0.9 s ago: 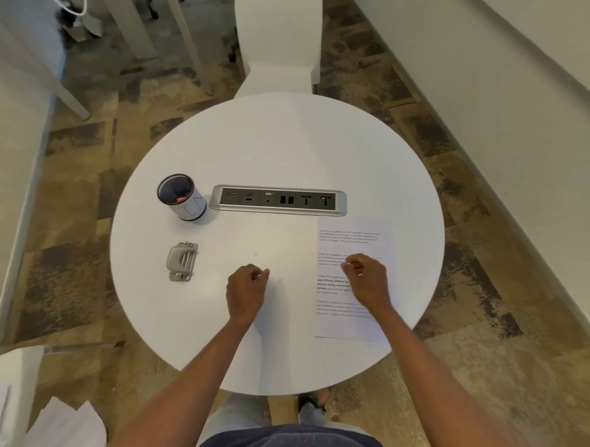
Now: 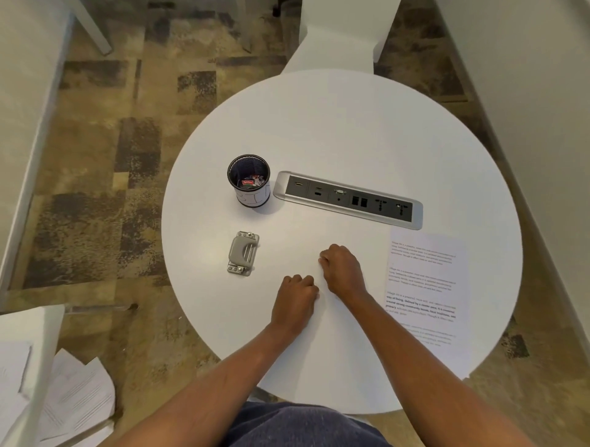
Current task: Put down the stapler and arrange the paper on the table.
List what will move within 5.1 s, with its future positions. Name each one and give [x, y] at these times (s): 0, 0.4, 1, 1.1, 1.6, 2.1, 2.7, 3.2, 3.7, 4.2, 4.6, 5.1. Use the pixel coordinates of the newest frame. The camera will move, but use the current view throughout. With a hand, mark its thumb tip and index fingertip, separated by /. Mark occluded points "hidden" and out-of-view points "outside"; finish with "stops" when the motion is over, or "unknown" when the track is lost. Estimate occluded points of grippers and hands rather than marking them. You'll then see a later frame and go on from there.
printed sheet of white paper: [427, 297] [427, 297] [427, 297] [427, 297] [427, 297] [427, 297] [427, 297] [426, 299] [447, 323] [436, 317] stops
left hand: [308, 298]/[310, 306] [293, 310]/[304, 310] [239, 209]/[245, 210] [217, 178]/[222, 178] [238, 162]/[241, 161] [232, 170]/[242, 164] [327, 273]/[329, 276] [386, 347]/[392, 336] [395, 360]/[398, 355] [385, 362]/[393, 348] [382, 359]/[391, 344] [375, 348]/[385, 332]
right hand: [325, 256]/[326, 268] [330, 264]/[326, 266] [318, 241]/[315, 242] [303, 216]/[300, 217] [258, 160]/[257, 164] [257, 169]/[260, 164] [414, 287]/[423, 281] [454, 347]/[476, 347] [472, 378]/[479, 383] [465, 370]/[472, 373] [465, 365]/[473, 369] [478, 345]/[487, 345]

